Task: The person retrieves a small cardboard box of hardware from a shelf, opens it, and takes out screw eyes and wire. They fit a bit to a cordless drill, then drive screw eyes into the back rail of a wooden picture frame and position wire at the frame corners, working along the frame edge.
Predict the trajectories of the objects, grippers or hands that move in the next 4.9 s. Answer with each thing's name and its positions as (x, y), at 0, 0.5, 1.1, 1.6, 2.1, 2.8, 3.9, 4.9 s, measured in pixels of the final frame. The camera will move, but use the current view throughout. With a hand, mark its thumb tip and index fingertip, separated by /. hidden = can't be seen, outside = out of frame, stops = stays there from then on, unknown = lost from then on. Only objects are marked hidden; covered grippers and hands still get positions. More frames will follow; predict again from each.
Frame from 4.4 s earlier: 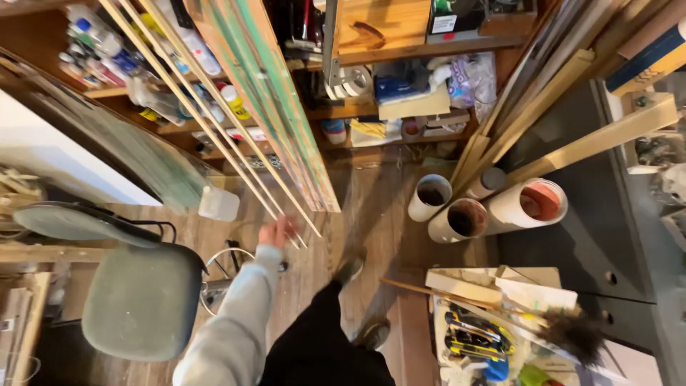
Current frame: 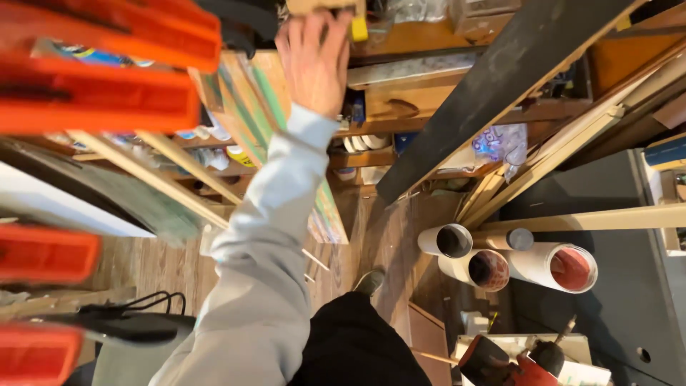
small cardboard box with printed label and yellow tape: (325, 11) (237, 342) outside outside outside outside outside outside
left hand: (344, 44)/(345, 19) (255, 363)/(246, 364) outside outside outside outside outside outside

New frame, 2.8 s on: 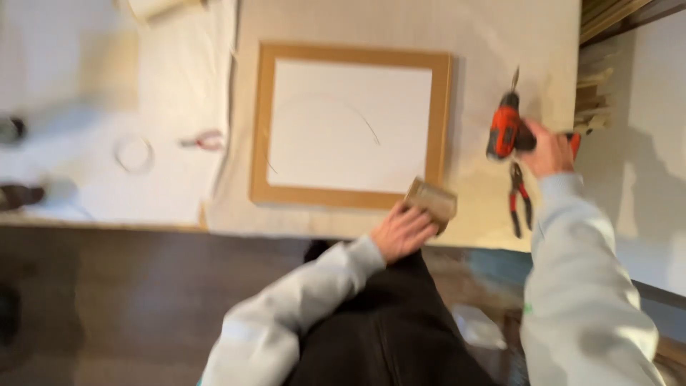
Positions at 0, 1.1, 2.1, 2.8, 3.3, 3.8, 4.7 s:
small cardboard box with printed label and yellow tape: (430, 204) (505, 124) (491, 139) (485, 139) (483, 139) (489, 140) (498, 129)
orange and black cordless drill: (507, 128) (588, 51) stops
left hand: (422, 234)/(432, 224) (477, 149)/(491, 117) (456, 144)/(457, 113) (458, 155)/(453, 139) (459, 158)/(454, 140) (470, 156)/(466, 141) (503, 146)/(502, 143)
right hand: (516, 152)/(524, 117) (506, 157)/(511, 139) (521, 149)/(514, 134) (484, 148)/(485, 143) (481, 148)/(482, 141) (500, 141)/(497, 137) (518, 137)/(520, 132)

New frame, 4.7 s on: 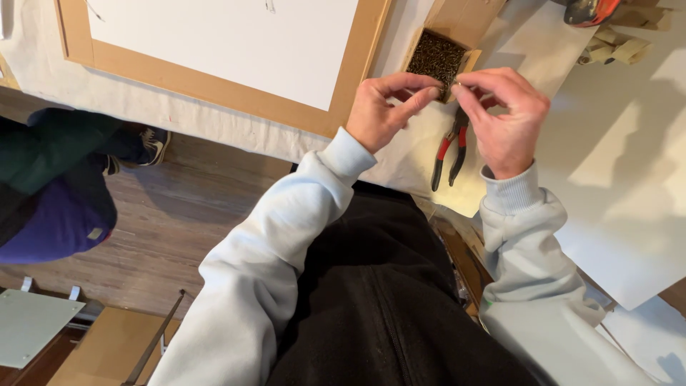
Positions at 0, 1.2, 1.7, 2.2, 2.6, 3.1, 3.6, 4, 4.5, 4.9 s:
small cardboard box with printed label and yellow tape: (437, 62) (436, 67) (432, 69) (401, 97) (344, 253) (238, 372) outside outside outside outside
left hand: (432, 93)/(437, 86) (411, 98)/(405, 40) (405, 94)/(408, 62) (361, 102)/(359, 67) (331, 241)/(357, 218) (234, 375)/(257, 364) outside outside outside outside
right hand: (455, 87)/(460, 79) (466, 91)/(463, 72) (442, 102)/(452, 80) (400, 138)/(435, 124) (331, 287)/(356, 279) (218, 382)/(239, 366) outside outside outside outside

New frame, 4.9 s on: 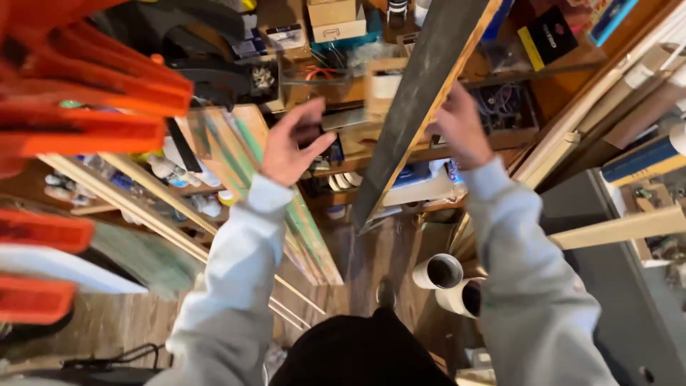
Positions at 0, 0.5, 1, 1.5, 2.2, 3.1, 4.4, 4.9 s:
small cardboard box with printed label and yellow tape: (388, 88) (283, 18) (287, 17) hidden hidden hidden hidden hidden
small cardboard box with printed label: hidden (425, 30) (425, 30) (425, 30) (469, 141) (468, 163) (341, 31) (263, 7)
left hand: (327, 137)/(318, 104) (291, 54)/(280, 40) (293, 49)/(284, 19) (412, 289)/(408, 283) (423, 155)/(462, 141) (429, 168)/(479, 165) (288, 138)/(307, 130) (271, 32)/(276, 26)
right hand: (426, 105)/(428, 78) (299, 26)/(306, 28) (337, 41)/(328, 35) (443, 78)/(439, 46) (469, 164)/(457, 120) (494, 163)/(484, 139) (355, 74)/(324, 22) (284, 31)/outside

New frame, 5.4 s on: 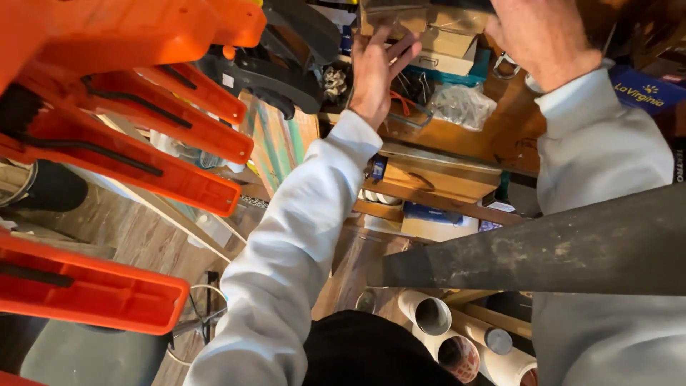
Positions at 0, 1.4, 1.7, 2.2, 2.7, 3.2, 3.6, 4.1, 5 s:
small cardboard box with green handwriting: (458, 21) hidden hidden (579, 273) (287, 385) outside outside outside outside
flat black case: (466, 4) (475, 165) (475, 165) (475, 165) hidden hidden hidden hidden hidden
left hand: (384, 25)/(379, 16) (402, 159)/(406, 150) (385, 190)/(389, 181) outside outside/(280, 324) outside outside outside outside

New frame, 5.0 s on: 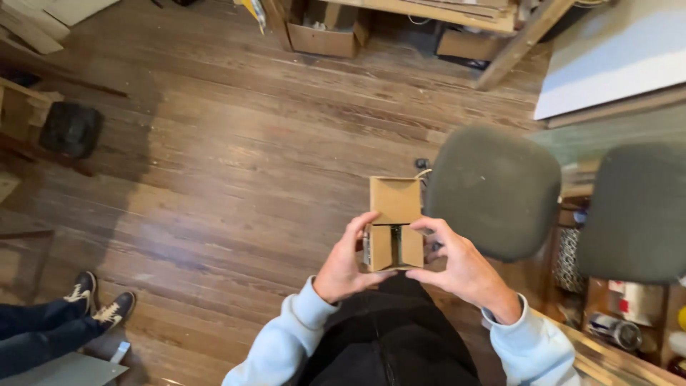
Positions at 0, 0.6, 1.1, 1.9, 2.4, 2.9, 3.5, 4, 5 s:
small cardboard box with green handwriting: (394, 242) (415, 10) outside outside stops
left hand: (394, 278)/(375, 214) (405, 56)/outside outside outside outside outside outside outside outside
right hand: (412, 280)/(415, 230) (426, 49)/(430, 12) outside outside outside outside outside outside outside

